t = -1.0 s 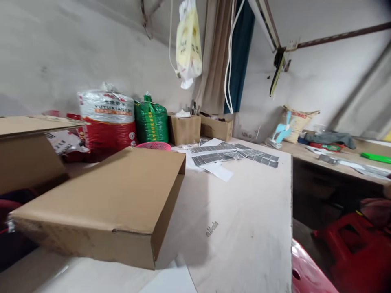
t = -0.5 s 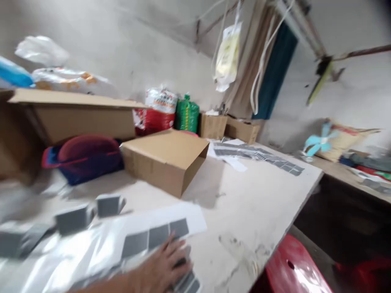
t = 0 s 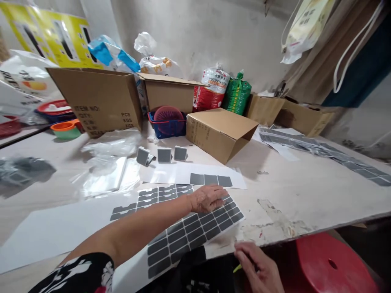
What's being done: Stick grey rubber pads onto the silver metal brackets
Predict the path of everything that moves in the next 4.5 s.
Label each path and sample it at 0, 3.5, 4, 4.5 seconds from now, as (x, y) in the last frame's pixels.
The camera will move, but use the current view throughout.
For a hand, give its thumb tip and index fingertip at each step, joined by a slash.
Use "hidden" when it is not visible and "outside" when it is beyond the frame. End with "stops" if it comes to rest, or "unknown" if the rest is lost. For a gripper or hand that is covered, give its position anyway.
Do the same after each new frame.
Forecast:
sheet of small grey pads: (180, 236) (94, 250) (94, 250) hidden
left hand: (223, 203)/(224, 193) (6, 292)/outside outside outside

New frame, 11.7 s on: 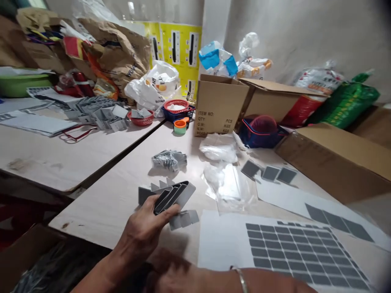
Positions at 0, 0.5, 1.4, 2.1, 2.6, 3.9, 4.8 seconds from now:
stack of nested silver brackets: (173, 202) (233, 194) (245, 186) (252, 192) hidden (248, 191) (252, 190)
silver metal bracket: hidden hidden hidden hidden hidden (322, 232) (339, 242)
left hand: (163, 219)/(177, 206) (228, 201)/(233, 194) (239, 191)/(244, 185) (242, 198)/(238, 180) unknown

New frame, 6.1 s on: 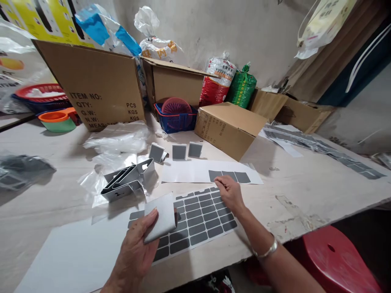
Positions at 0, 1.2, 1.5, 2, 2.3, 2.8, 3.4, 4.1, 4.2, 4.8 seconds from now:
silver metal bracket: (161, 217) (204, 184) (202, 181) (201, 180) (201, 180) (202, 180) (204, 181) (197, 204) (187, 215) (185, 242)
square grey rubber pad: (215, 175) hidden hidden hidden hidden (214, 176) (243, 168) (225, 202) (213, 214) (195, 247)
left hand: (157, 209)/(164, 208) (198, 175)/(204, 176) (197, 172)/(203, 173) (197, 173)/(203, 172) (197, 172)/(203, 172) (198, 173)/(203, 172) (203, 173)/(208, 174) (187, 193)/(198, 192) (191, 229)/(198, 209) (168, 249)/(195, 236)
right hand: (216, 182)/(212, 183) (213, 179)/(212, 179) (214, 178)/(207, 173) (214, 178)/(207, 172) (213, 177)/(209, 172) (214, 170)/(216, 171) (252, 160)/(254, 161) (238, 189)/(237, 188) (226, 198)/(226, 195) (205, 223)/(208, 220)

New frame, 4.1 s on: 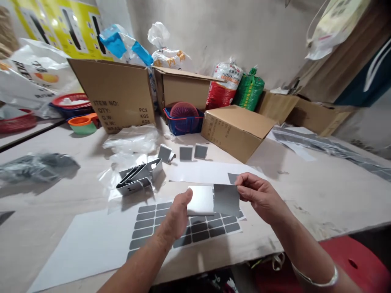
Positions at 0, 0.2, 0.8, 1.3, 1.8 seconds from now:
silver metal bracket: (200, 200) (191, 210) (187, 233) (189, 236) (189, 236)
square grey rubber pad: (227, 199) (214, 209) (197, 238) stops
left hand: (191, 190)/(202, 189) (194, 222)/(201, 205) (172, 237)/(198, 230) (183, 243)/(201, 231) (187, 242)/(202, 228)
right hand: (239, 188)/(239, 186) (227, 195)/(227, 193) (206, 217)/(210, 216) (205, 219)/(209, 219) (203, 218)/(207, 218)

